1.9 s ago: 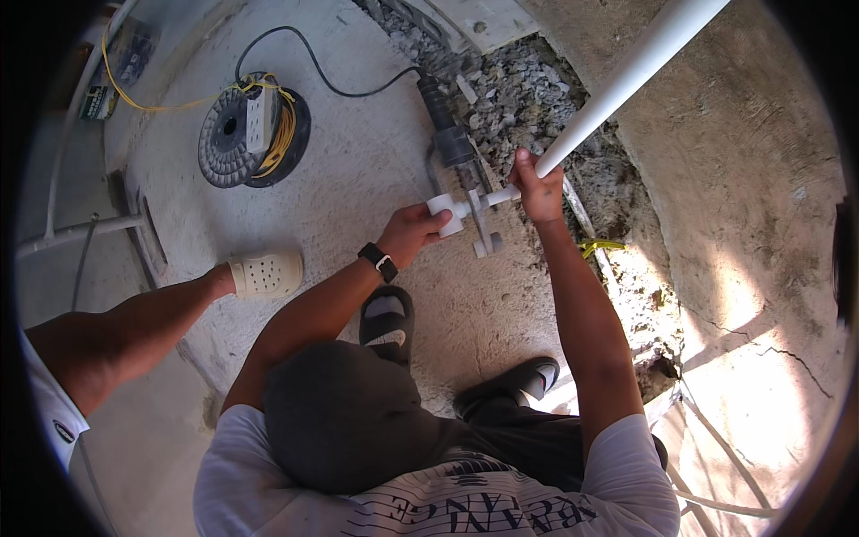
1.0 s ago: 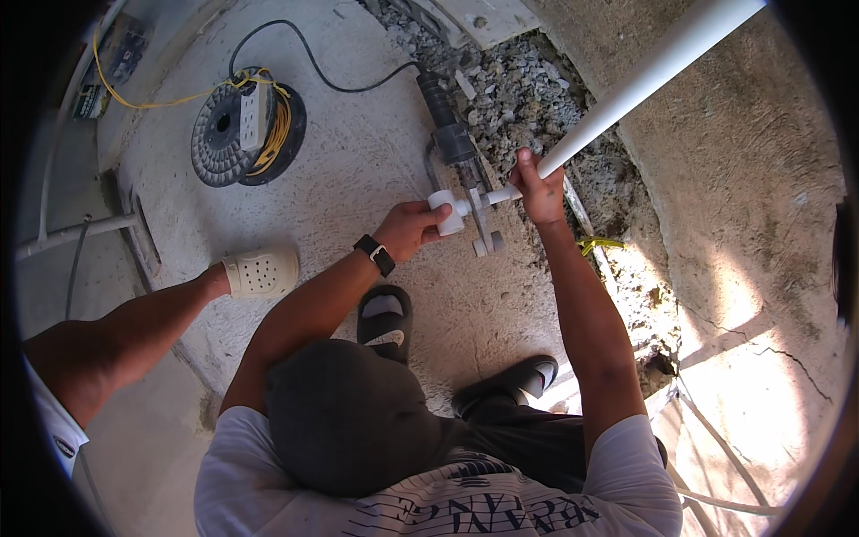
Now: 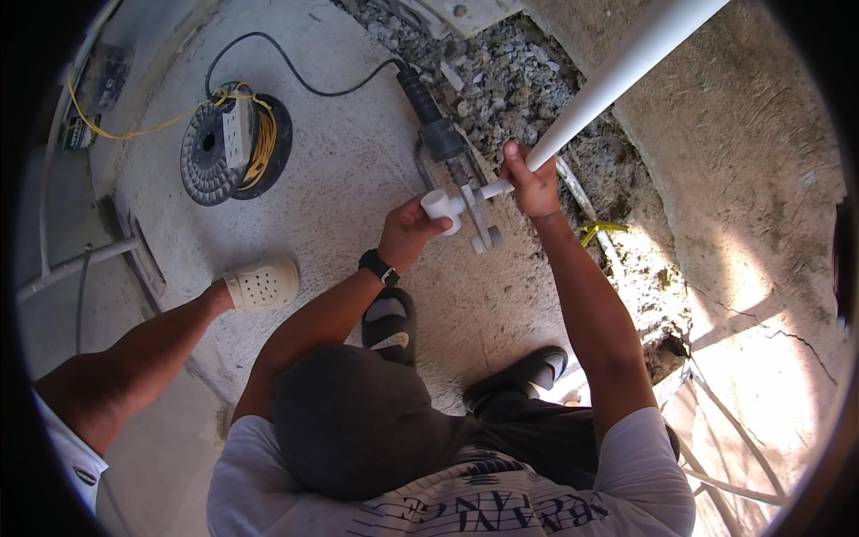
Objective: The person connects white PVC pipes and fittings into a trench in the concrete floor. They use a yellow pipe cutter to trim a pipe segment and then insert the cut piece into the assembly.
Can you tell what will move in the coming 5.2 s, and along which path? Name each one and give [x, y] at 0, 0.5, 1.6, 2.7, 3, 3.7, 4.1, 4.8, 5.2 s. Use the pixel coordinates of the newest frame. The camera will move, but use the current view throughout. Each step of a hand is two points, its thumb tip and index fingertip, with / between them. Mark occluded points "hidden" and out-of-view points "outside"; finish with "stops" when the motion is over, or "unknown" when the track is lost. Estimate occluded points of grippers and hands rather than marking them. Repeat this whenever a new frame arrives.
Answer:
long white pipe with elbows: [608, 83] [601, 86] [578, 91] [565, 96] [565, 102] [572, 82] [577, 81] [544, 88] [573, 90]
left hand: [448, 221]/[446, 196] [442, 205]/[445, 206] [452, 219]/[444, 193] [447, 211]/[447, 209] [444, 209]/[446, 207] [446, 200]/[449, 202] stops

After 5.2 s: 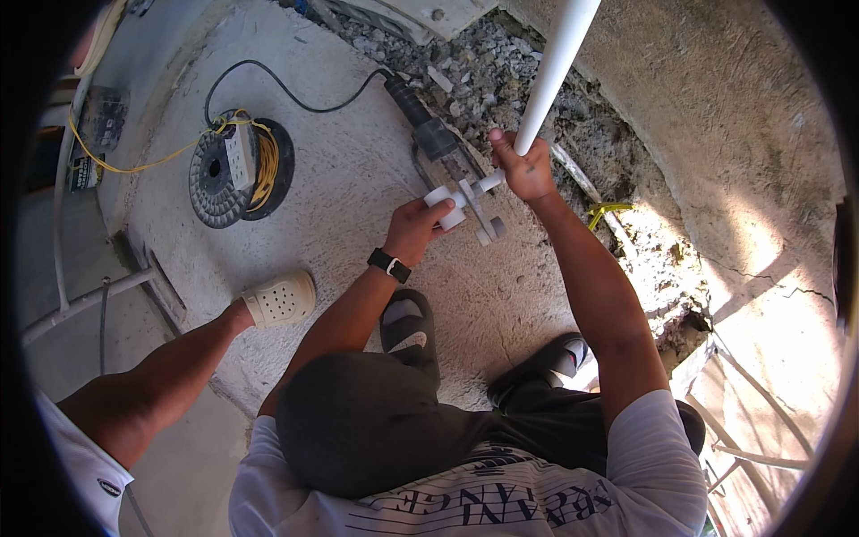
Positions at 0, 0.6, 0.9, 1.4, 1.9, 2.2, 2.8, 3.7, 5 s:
long white pipe with elbows: [552, 74] [503, 66] [490, 62] [524, 67] [632, 94] [507, 56] [554, 54] [546, 49] [601, 49]
white tee fitting: [446, 207] [445, 207] [443, 204] [441, 203] [444, 211] [446, 213] [415, 212] [436, 207] [456, 211]
left hand: [448, 201]/[449, 200] [450, 204]/[449, 197] [453, 212]/[446, 191] [453, 218]/[441, 189] [454, 220]/[443, 193] [453, 221]/[443, 195] [407, 201]/[419, 197] [430, 200]/[440, 194] [453, 203]/[457, 199]
right hand: [489, 130]/[497, 162] [477, 128]/[492, 160] [474, 119]/[487, 151] [484, 117]/[494, 152] [501, 135]/[503, 162] [484, 116]/[496, 153] [492, 119]/[503, 151] [459, 119]/[473, 155] [493, 102]/[502, 155]

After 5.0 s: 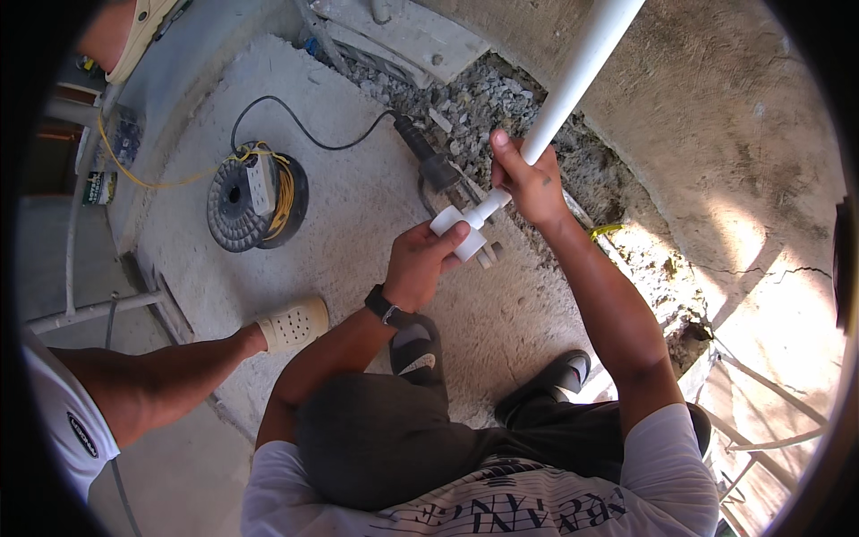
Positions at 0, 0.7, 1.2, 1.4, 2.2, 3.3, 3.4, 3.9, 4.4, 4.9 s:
long white pipe with elbows: [574, 81] outside [420, 0] [427, 59] [450, 38] [479, 48] [478, 48] [472, 37] outside [475, 10]
white tee fitting: [459, 234] [420, 235] [438, 238] [447, 239] [379, 227] [411, 261] [410, 262] [408, 264] [478, 256] [509, 271]
left hand: [457, 225]/[459, 224] [402, 265]/[378, 206] [431, 268]/[406, 209] [440, 263]/[418, 211] [360, 236]/[360, 188] [399, 262]/[403, 218] [399, 263]/[404, 220] [396, 266]/[401, 224] [480, 296]/[464, 196] [509, 320]/[505, 246]
right hand: [488, 133]/[497, 179] [440, 34]/[413, 130] [452, 40]/[423, 135] [456, 43]/[429, 135] [449, 66]/[436, 133] [482, 88]/[475, 152] [481, 90]/[473, 154] [483, 86]/[465, 151] [520, 75]/[451, 92] [510, 92]/[433, 106]

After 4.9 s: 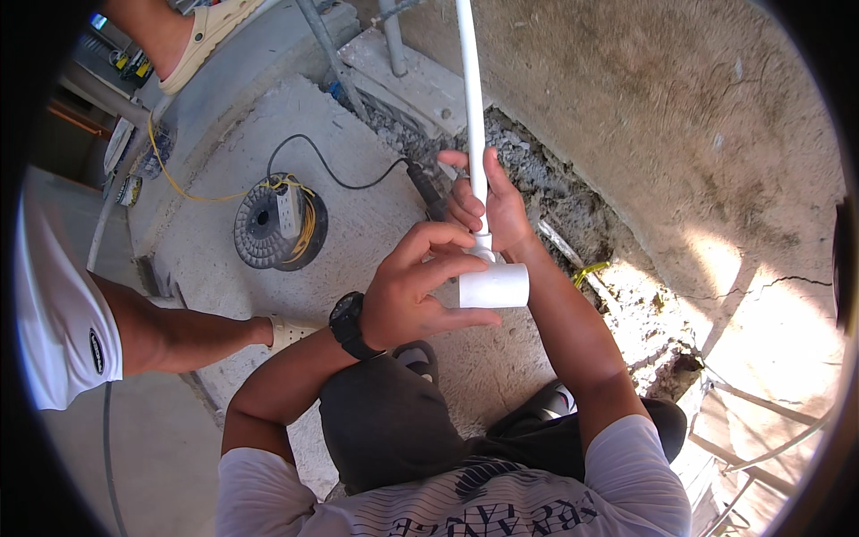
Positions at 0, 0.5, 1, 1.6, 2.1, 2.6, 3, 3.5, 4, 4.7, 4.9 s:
long white pipe with elbows: [472, 87] [492, 107] [485, 111] [605, 118] [732, 195] [753, 327] [731, 340] [726, 329] [721, 328] stops
white tee fitting: [493, 285] [488, 285] [457, 282] [569, 309] [656, 341] [642, 353] [626, 347] [622, 359] [616, 347] hidden hidden
black pipe welding tool: [432, 201] [432, 201] [432, 201] [432, 201] [432, 201] [432, 201] [432, 201] [432, 201] [432, 201] [429, 214] [424, 217]
left hand: [490, 319]/[486, 259] [485, 310]/[485, 265] [457, 305]/[444, 228] [549, 35]/[554, 37] [696, 269]/[691, 256] [624, 246]/[612, 247] [569, 228]/[550, 235] [564, 255]/[551, 254] [571, 262]/[562, 260] [394, 183]/[427, 177] [402, 204]/[434, 203]
right hand: [500, 149]/[441, 159] [496, 145]/[443, 162] [486, 140]/[443, 168] [584, 218]/[568, 233] [656, 282]/[669, 263] [692, 327]/[692, 325] [678, 330]/[676, 330] [674, 329]/[674, 329] [669, 330]/[676, 331] [615, 337]/[612, 343] [616, 341]/[613, 345]

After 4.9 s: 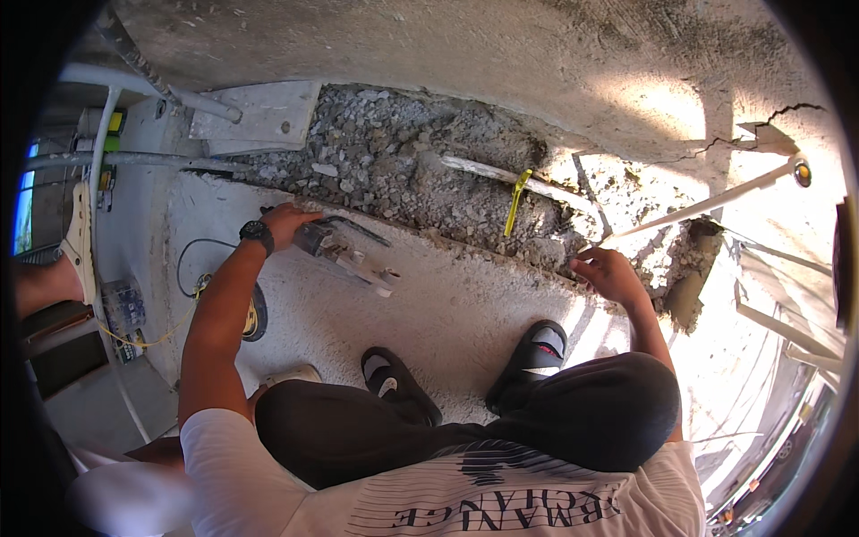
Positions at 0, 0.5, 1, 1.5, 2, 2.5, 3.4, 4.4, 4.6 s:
black pipe welding tool: [313, 238] [283, 240] [293, 265] [305, 224] stops
yellow pipe cutter: [515, 201] [515, 201] [515, 201] [515, 201] [512, 206] [515, 202] [515, 201] [529, 162] [525, 174]
left hand: [290, 237]/[319, 215] [288, 266]/[279, 265] [303, 284]/[296, 294] [352, 190]/[353, 169] [495, 176]/[468, 183] [509, 192]/[506, 221] [522, 192]/[522, 209] [531, 153]/[536, 178] [530, 159]/[531, 186]
right hand: [575, 264]/[579, 266] [570, 233]/[571, 244] [552, 171]/[554, 207] [547, 166]/[530, 211] [513, 193]/[507, 222] [514, 189]/[493, 214] [515, 203]/[497, 213] [538, 141]/[528, 171] [533, 149]/[522, 180]

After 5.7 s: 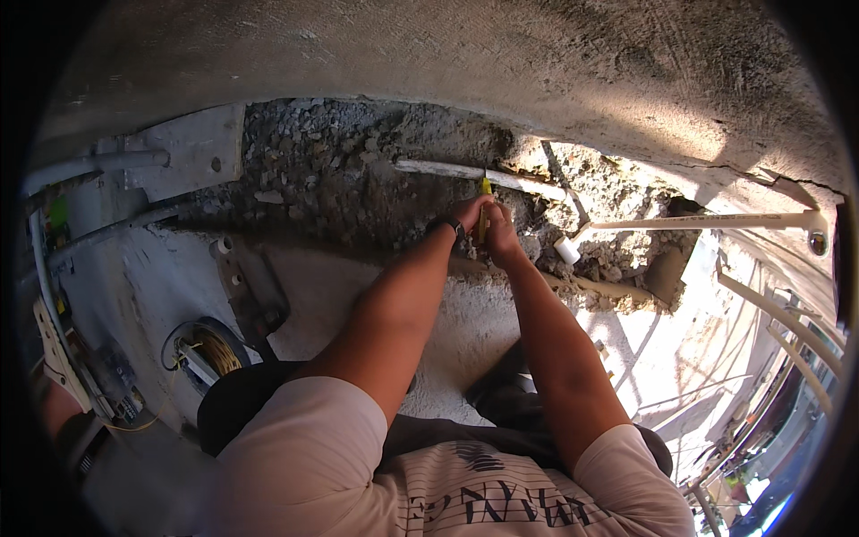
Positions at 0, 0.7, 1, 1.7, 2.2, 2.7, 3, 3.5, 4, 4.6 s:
yellow pipe cutter: [485, 205] [495, 154] [486, 200] [484, 194] [498, 149] [486, 192] [484, 200] [470, 195] [499, 169] [564, 251]
left hand: [489, 193]/[493, 209] [491, 143]/[502, 164] [490, 181]/[493, 191] [484, 196]/[485, 206] [491, 146]/[494, 157] [489, 180]/[492, 185] [483, 206]/[483, 212] [469, 203]/[469, 212] [494, 161]/[496, 175] [434, 184]/[414, 188]
right hand: [488, 203]/[482, 205] [496, 134]/[493, 150] [496, 184]/[492, 185] [484, 204]/[484, 198] [490, 143]/[490, 149] [489, 178]/[495, 176] [481, 207]/[490, 203] [466, 210]/[470, 203] [497, 167]/[503, 168] [575, 278]/[587, 254]

